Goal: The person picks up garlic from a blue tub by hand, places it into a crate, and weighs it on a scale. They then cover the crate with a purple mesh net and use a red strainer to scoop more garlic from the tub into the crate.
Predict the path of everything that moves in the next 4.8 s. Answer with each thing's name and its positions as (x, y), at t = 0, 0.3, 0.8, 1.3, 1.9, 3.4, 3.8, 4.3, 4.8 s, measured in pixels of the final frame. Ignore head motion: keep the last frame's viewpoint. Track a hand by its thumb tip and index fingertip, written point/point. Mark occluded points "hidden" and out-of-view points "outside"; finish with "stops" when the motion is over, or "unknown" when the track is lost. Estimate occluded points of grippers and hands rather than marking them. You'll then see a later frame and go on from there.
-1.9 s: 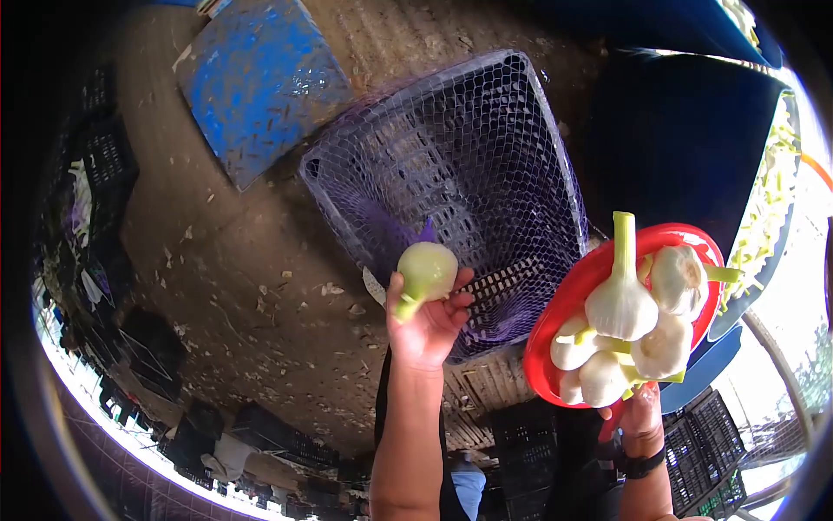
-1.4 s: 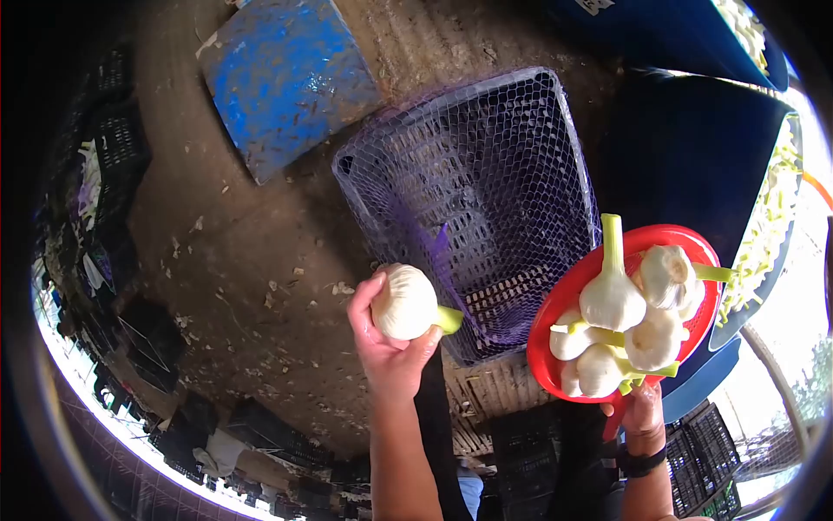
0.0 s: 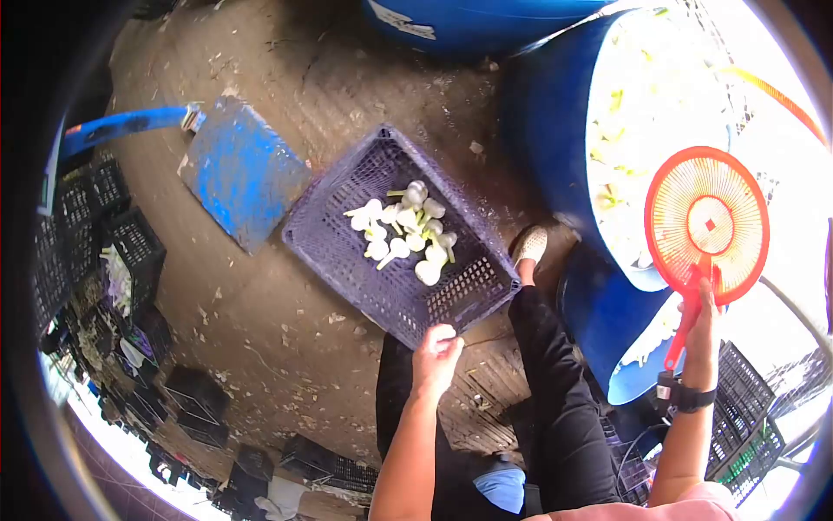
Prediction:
red plastic strainer: (707, 228) (710, 232) (670, 229) (716, 202) (657, 154) (680, 161) (670, 227) (498, 197) (532, 277)
white garlic bulb: (428, 271) (428, 271) (401, 267) (392, 231) hidden hidden hidden hidden hidden
garlic bulb with thick yellowish stem: hidden hidden hidden hidden hidden hidden (395, 239) (398, 248) (399, 255)
scoopful of garlic bulbs: hidden hidden hidden hidden hidden (632, 168) (663, 214) (364, 213) (364, 213)
left hand: (456, 339)/(447, 328) (434, 281)/(415, 271) (415, 276)/(393, 251) (391, 250)/(375, 226) (595, 129)/(556, 103) (586, 131)/(561, 114) (513, 215)/(495, 210) (408, 350)/(407, 349) (414, 258)/(393, 265)
right hand: (705, 278)/(700, 276) (713, 295)/(703, 292) (674, 289)/(663, 285) (708, 245)/(714, 237) (658, 181)/(663, 173) (699, 209)/(688, 198) (686, 297)/(673, 275) (504, 267)/(536, 238) (543, 329)/(543, 319)

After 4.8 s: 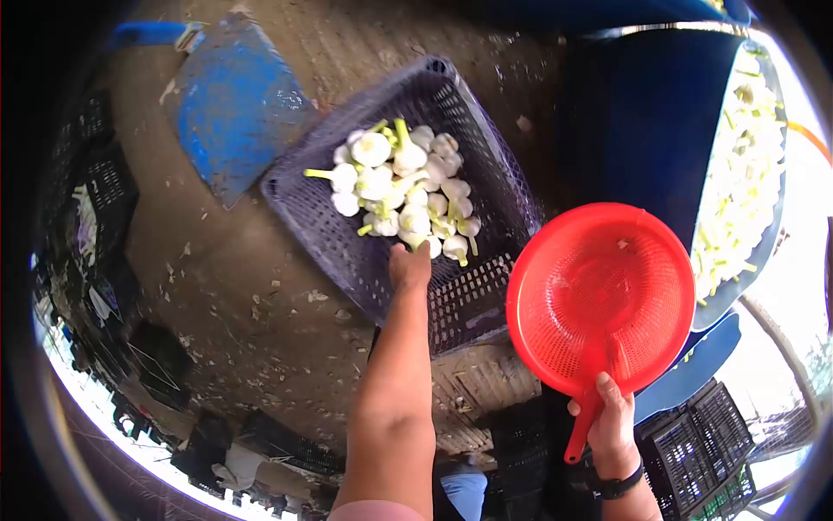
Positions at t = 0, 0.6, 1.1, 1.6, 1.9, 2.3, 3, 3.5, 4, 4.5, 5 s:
red plastic strainer: (600, 300) (607, 306) (634, 364) hidden hidden hidden hidden hidden hidden hidden (784, 372)
garlic bulb with thick yellowish stem: (414, 234) (424, 266) (259, 483) hidden hidden hidden hidden outside hidden hidden hidden
left hand: (429, 241)/(400, 245) (423, 270)/(409, 249) (285, 485)/(258, 382) unknown
right hand: (607, 370)/(602, 354) (614, 379)/(605, 362) (623, 455)/(625, 422) outside unknown

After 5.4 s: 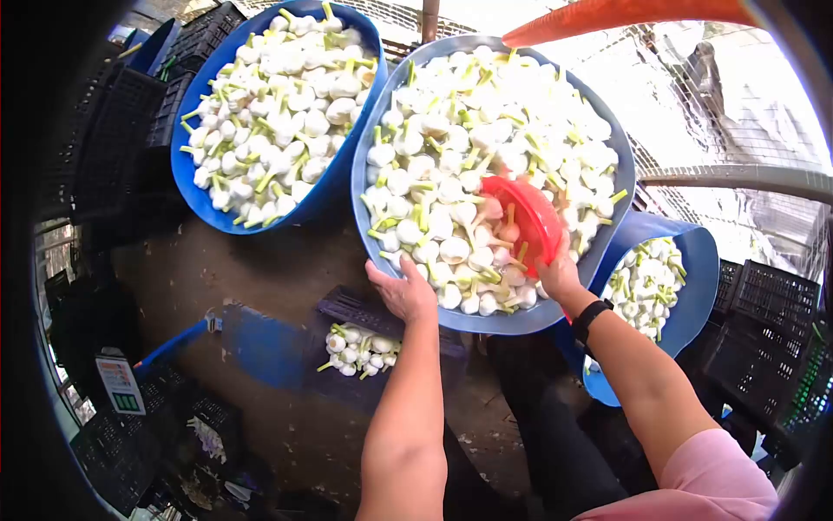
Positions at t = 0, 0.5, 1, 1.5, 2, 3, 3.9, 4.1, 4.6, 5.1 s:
red plastic strainer: (523, 225) (506, 218) (476, 217) (526, 217) (442, 372) (507, 222) (481, 206) (462, 206) (506, 210) (443, 393)
scoopful of garlic bulbs: hidden (454, 222) (458, 213) (531, 225) (448, 380) hidden hidden hidden hidden hidden
scoopful of garlic bulbs: hidden hidden hidden hidden hidden hidden (439, 206) (453, 209) (513, 222) (447, 400)
left hand: (407, 256)/(370, 262) (414, 255)/(367, 265) (409, 260)/(366, 266) (410, 257)/(366, 264) (368, 419)/(368, 410) (389, 255)/(372, 257) (389, 258)/(372, 264) (388, 258)/(373, 263) (389, 257)/(372, 263) (395, 425)/(398, 422)
right hand: (537, 256)/(560, 227) (507, 249)/(500, 249) (510, 246)/(501, 247) (559, 255)/(547, 256) (475, 412)/(469, 400) (524, 254)/(540, 233) (483, 228)/(476, 228) (494, 233)/(484, 229) (544, 264)/(532, 249) (468, 430)/(465, 409)

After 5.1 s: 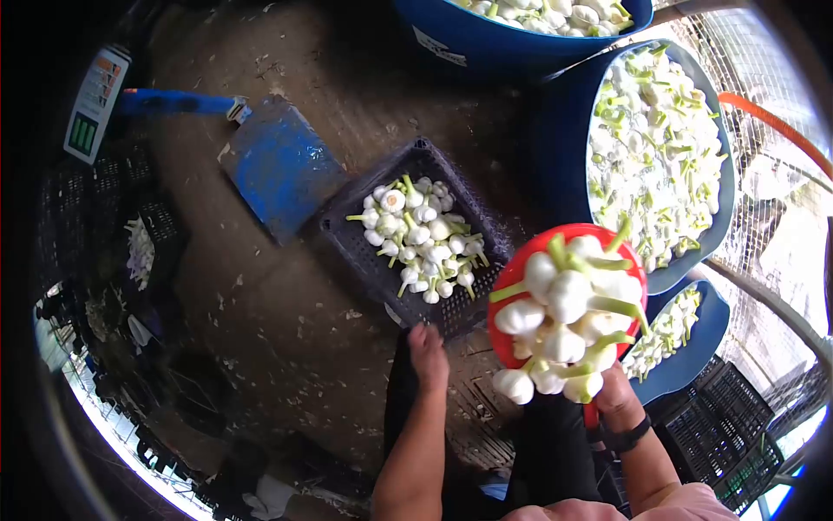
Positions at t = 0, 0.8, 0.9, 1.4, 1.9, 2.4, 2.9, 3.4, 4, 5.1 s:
red plastic strainer: (568, 302) (692, 240) (680, 220) (639, 162) (637, 152) (633, 146) (687, 210) (536, 341) (519, 330) (678, 391)
scoopful of garlic bulbs: hidden hidden hidden hidden (623, 138) (630, 138) (689, 203) (533, 332) hidden hidden
left hand: (433, 325)/(428, 324) (563, 226)/(539, 219) (591, 182)/(557, 174) (596, 161)/(566, 159) (602, 160)/(571, 158) (600, 162)/(571, 161) (595, 163)/(567, 161) (409, 392)/(406, 385) (380, 393)/(381, 389) (458, 284)/(459, 259)
right hand: (585, 354)/(578, 332) (691, 278)/(696, 273) (686, 257)/(697, 251) (638, 190)/(635, 191) (639, 182)/(634, 178) (650, 187)/(640, 186) (695, 263)/(685, 256) (546, 397)/(545, 380) (507, 366)/(516, 361) (661, 414)/(657, 405)

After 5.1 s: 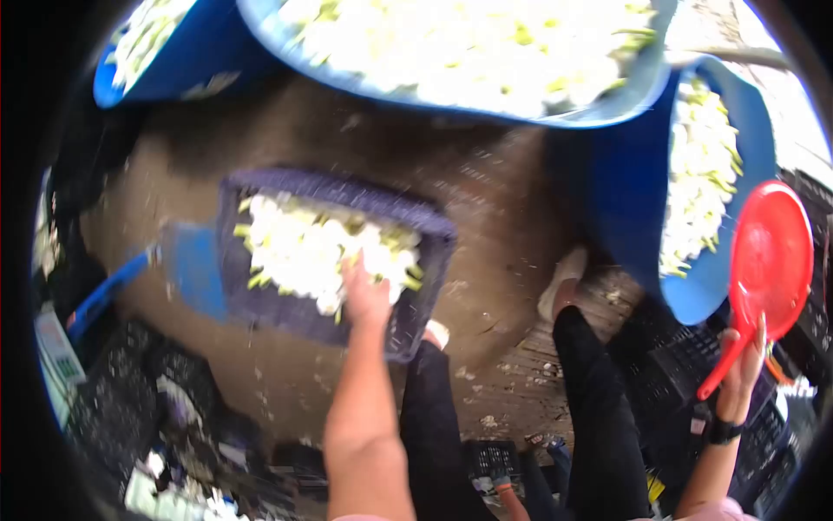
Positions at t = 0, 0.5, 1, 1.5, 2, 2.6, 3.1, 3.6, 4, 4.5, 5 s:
red plastic strainer: (771, 260) (739, 226) (680, 178) (676, 162) (694, 157) (740, 206) (428, 363) (441, 298) (747, 247) (673, 179) (676, 162)
scoopful of garlic bulbs: hidden hidden (661, 139) (646, 123) (690, 146) (760, 223) (407, 413) (250, 287) hidden hidden hidden
scoopful of garlic bulbs: hidden hidden hidden hidden hidden hidden hidden hidden hidden (636, 158) (637, 139)
left hand: (383, 276)/(362, 250) (698, 167)/(674, 117) (685, 141)/(664, 109) (686, 142)/(664, 108) (692, 140)/(669, 107) (639, 157)/(605, 146) (423, 452)/(406, 438) (422, 448)/(417, 440) (631, 284)/(608, 252) (685, 154)/(659, 127) (682, 156)/(660, 129)
right hand: (760, 312)/(748, 298) (740, 259)/(759, 254) (679, 201)/(675, 194) (676, 179)/(668, 177) (710, 202)/(699, 194) (751, 268)/(735, 253) (501, 432)/(483, 409) (477, 360)/(485, 340) (742, 279)/(745, 274) (673, 204)/(671, 201) (679, 192)/(672, 191)

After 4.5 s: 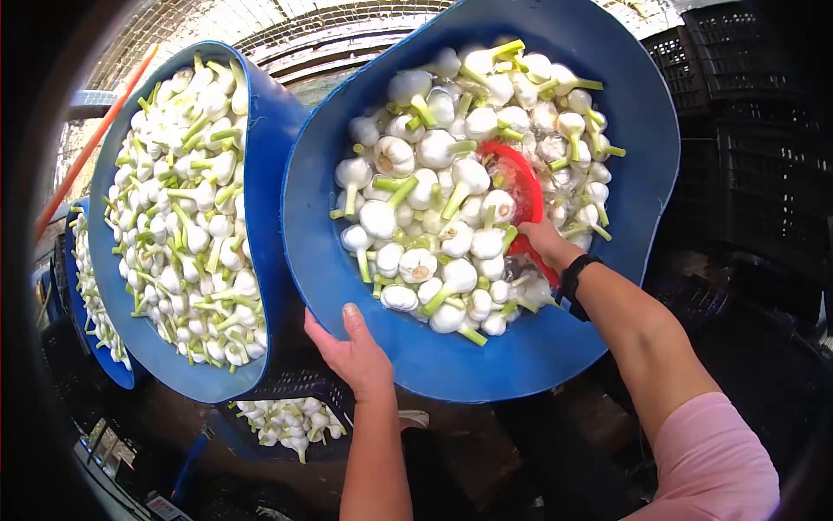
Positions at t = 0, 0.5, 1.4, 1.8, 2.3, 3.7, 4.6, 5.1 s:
red plastic strainer: (508, 193) (487, 182) (511, 223) (404, 431) (361, 438) (488, 223) (533, 281) (339, 487)
scoopful of garlic bulbs: (462, 195) (448, 177) (519, 221) (414, 425) (297, 445) hidden hidden hidden
scoopful of garlic bulbs: hidden hidden hidden hidden hidden (435, 222) (512, 273) (328, 485)
left hand: (347, 305)/(315, 300) (351, 306)/(319, 299) (341, 307)/(313, 301) (371, 431)/(370, 419) (396, 506)/(397, 499) (371, 324)/(334, 327) (363, 328)/(334, 326) (413, 497)/(415, 489)
right hand: (519, 225)/(522, 216) (505, 218)/(497, 222) (565, 292)/(548, 275) (459, 481)/(450, 452) (386, 464)/(390, 451) (509, 250)/(505, 255) (582, 342)/(571, 329) outside/(382, 503)

